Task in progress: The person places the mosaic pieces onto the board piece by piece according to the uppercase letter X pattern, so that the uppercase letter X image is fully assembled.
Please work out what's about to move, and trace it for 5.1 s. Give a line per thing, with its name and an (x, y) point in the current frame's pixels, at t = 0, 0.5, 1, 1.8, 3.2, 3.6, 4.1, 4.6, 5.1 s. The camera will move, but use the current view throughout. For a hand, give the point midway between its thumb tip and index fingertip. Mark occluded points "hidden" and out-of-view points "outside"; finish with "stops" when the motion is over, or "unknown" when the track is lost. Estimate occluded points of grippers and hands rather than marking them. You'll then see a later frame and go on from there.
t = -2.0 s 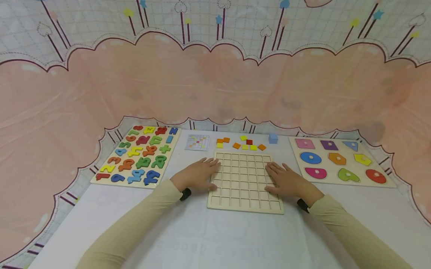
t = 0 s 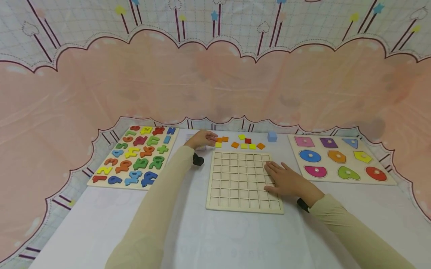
yellow square tile: (218, 145) (218, 145) (219, 145) (219, 145) (224, 156) (225, 161) stops
left hand: (212, 141) (213, 143) (214, 145) (214, 146) (219, 157) (221, 162) stops

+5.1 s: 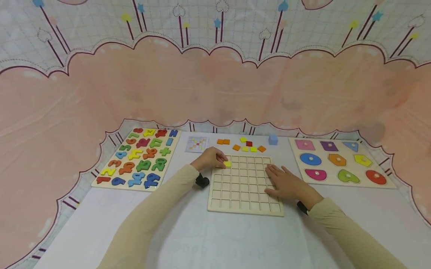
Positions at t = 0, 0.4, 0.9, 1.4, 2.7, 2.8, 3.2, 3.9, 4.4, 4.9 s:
left hand: (222, 164) (222, 164) (222, 158) (228, 148) (240, 148) stops

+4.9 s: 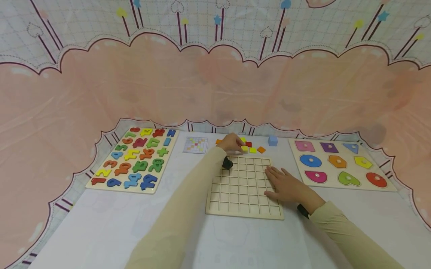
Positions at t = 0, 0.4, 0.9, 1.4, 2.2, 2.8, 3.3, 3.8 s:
yellow square tile: (244, 149) (242, 149) (236, 159) (234, 169) (234, 171) stops
left hand: (241, 150) (236, 150) (231, 161) (229, 170) (228, 173) (229, 173) (229, 173) (236, 150)

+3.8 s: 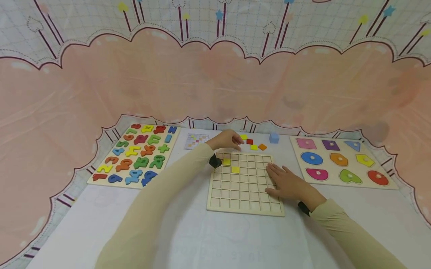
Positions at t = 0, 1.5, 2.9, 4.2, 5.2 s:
red square tile: (250, 141) (250, 143) (246, 145) (241, 153) (242, 175)
left hand: (237, 148) (245, 143) (241, 146) (237, 156) (238, 177)

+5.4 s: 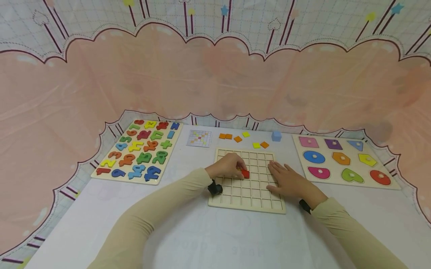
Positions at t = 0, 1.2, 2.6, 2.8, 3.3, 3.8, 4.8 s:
left hand: (241, 175) (241, 176) (224, 131) (220, 131) (219, 134) (219, 136) (219, 140)

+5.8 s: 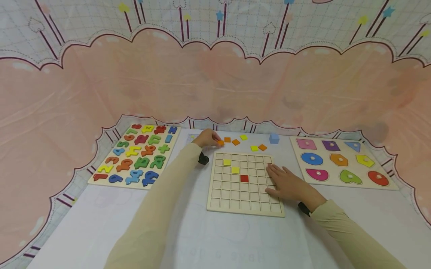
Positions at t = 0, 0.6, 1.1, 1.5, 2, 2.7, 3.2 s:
orange square tile: (220, 143) (227, 148) (237, 155) (245, 164) (252, 170) stops
left hand: (216, 144) (223, 149) (233, 157) (240, 165) (247, 171) stops

